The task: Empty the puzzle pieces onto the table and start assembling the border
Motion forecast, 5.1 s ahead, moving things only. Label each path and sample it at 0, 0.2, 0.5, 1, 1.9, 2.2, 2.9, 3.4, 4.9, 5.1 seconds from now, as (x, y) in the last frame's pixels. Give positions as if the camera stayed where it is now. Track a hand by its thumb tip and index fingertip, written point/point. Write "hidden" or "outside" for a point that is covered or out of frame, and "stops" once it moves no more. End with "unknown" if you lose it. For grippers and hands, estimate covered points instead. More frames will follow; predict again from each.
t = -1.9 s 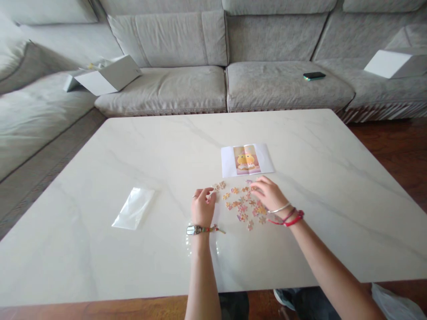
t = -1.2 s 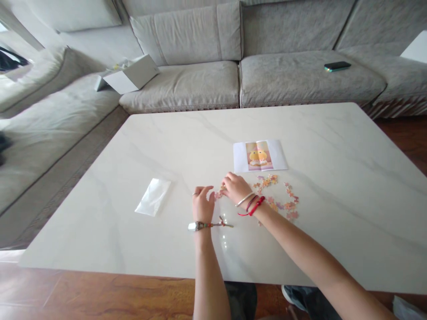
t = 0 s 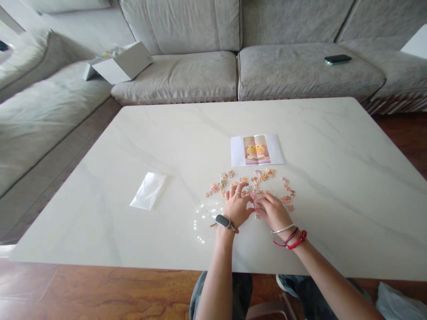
left hand: (253, 211)/(254, 205) (252, 210)/(254, 205) (255, 210)/(256, 207) (231, 202)/(233, 194) (251, 206)/(251, 200) (231, 199)/(229, 196) (257, 197)/(259, 192) (270, 198)/(270, 189) (244, 192)/(242, 187) (254, 193)/(253, 189)
right hand: (258, 208)/(255, 206) (259, 207)/(257, 207) (265, 206)/(264, 204) (260, 202)/(253, 197) (264, 195)/(262, 197) (269, 193)/(261, 189) (287, 195)/(283, 193) (276, 195)/(277, 195) (279, 189)/(278, 190) (275, 191)/(273, 190)

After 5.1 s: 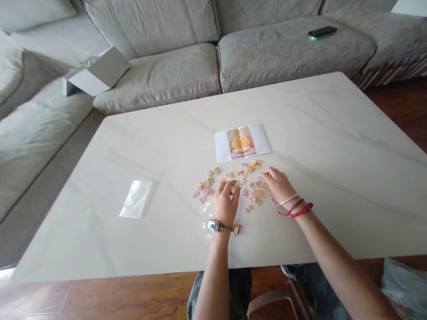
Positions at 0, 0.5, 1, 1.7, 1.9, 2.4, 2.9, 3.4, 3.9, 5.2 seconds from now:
left hand: (239, 189)/(238, 184) (246, 191)/(245, 187) (229, 191)/(227, 184) (224, 187)/(223, 183) (205, 186)/(200, 180) (239, 188)/(238, 181) (280, 198)/(279, 196) (288, 199)/(284, 195) (256, 190)/(255, 190) (198, 190)/(202, 190)
right hand: (263, 183)/(261, 182) (252, 189)/(248, 184) (285, 177)/(282, 176) (289, 177)/(285, 175) (286, 184)/(282, 178) (279, 188)/(276, 187) (288, 181)/(288, 184) (289, 190)/(287, 192) (284, 187)/(282, 183) (235, 166)/(235, 167)

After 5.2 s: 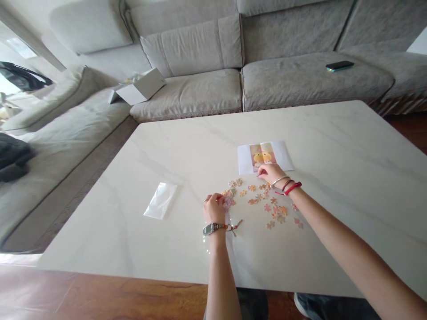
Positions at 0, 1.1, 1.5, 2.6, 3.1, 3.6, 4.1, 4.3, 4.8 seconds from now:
left hand: (221, 198)/(225, 198) (247, 199)/(249, 198) (247, 191)/(248, 188) (242, 193)/(244, 190) (246, 193)/(248, 190) (255, 194)/(258, 193) (253, 195)/(255, 193) (253, 194)/(256, 192) (260, 198)/(262, 196)
right hand: (258, 178)/(257, 179) (251, 190)/(251, 190) (248, 188)/(245, 188) (303, 196)/(299, 195) (275, 185)/(273, 182) (284, 186)/(282, 187) (285, 199)/(282, 198) (284, 201)/(277, 198) (291, 197)/(290, 202)

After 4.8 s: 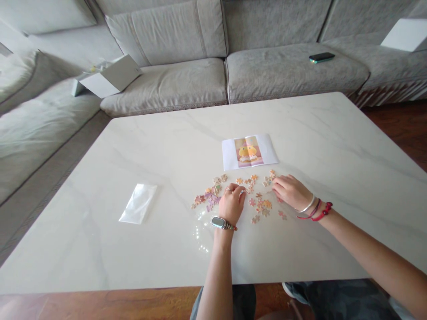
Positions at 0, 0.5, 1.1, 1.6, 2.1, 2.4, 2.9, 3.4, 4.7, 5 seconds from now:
left hand: (244, 194)/(246, 192) (240, 192)/(243, 191) (246, 192)/(245, 185) (209, 196)/(209, 191) (207, 196)/(199, 187) (198, 197)/(192, 192) (207, 192)/(206, 188) (239, 197)/(241, 192) (251, 212)/(251, 209) (239, 208)/(237, 202)
right hand: (275, 191)/(274, 196) (267, 184)/(265, 180) (253, 180)/(254, 178) (270, 178)/(269, 178) (249, 175)/(250, 174) (207, 204)/(206, 205) (283, 174)/(280, 172) (282, 175)/(279, 172) (270, 174)/(270, 172) (269, 175)/(269, 172)

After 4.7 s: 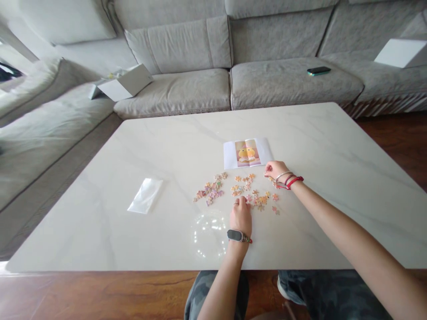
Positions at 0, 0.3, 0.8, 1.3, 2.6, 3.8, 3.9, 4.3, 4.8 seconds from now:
bunch of pink and purple puzzle pieces: (211, 190) (211, 190) (211, 190) (211, 190) (211, 190) (211, 190) (211, 190) (209, 191) (221, 212)
bunch of orange and yellow puzzle pieces: (255, 193) (255, 193) (255, 193) (255, 193) (250, 182) stops
left hand: (247, 207)/(248, 204) (237, 203)/(235, 197) (240, 206)/(241, 196) (244, 209)/(245, 199) (243, 192)/(236, 177) (218, 173)/(212, 162) (207, 183)/(197, 174) (211, 197)/(206, 186) (225, 225)/(220, 208)
right hand: (267, 174)/(266, 172) (265, 175)/(266, 172) (236, 178)/(236, 177) (219, 197)/(219, 188) (257, 203)/(253, 181) (264, 170)/(263, 160) (263, 175)/(261, 163) (210, 191)/(211, 177) (223, 217)/(218, 204)

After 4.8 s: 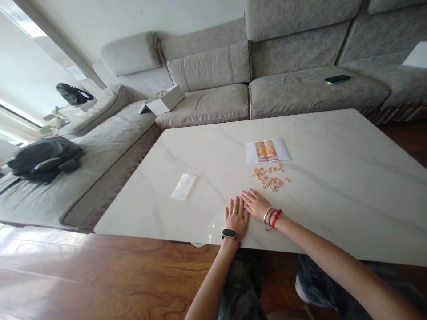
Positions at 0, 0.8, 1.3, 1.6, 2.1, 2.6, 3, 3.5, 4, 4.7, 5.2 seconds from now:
bunch of pink and purple puzzle pieces: (243, 203) (284, 205) (283, 206) (286, 206) (288, 204) (282, 205) (279, 206) (276, 206) (276, 206) (278, 201) (282, 203)
left hand: (247, 213)/(242, 199) (277, 212)/(278, 198) (279, 211)/(275, 199) (282, 209)/(282, 201) (290, 218)/(289, 203) (276, 215)/(275, 200) (279, 218)/(278, 203) (264, 213)/(262, 203) (261, 213)/(262, 210) (271, 206)/(273, 196) (260, 190)/(269, 190)
right hand: (244, 206)/(240, 196) (293, 205)/(286, 195) (296, 202)/(292, 198) (297, 202)/(293, 200) (299, 204)/(299, 204) (294, 204)/(289, 196) (292, 205)/(288, 204) (293, 206)/(290, 204) (290, 203)/(288, 201) (286, 203)/(281, 195) (273, 186)/(269, 189)

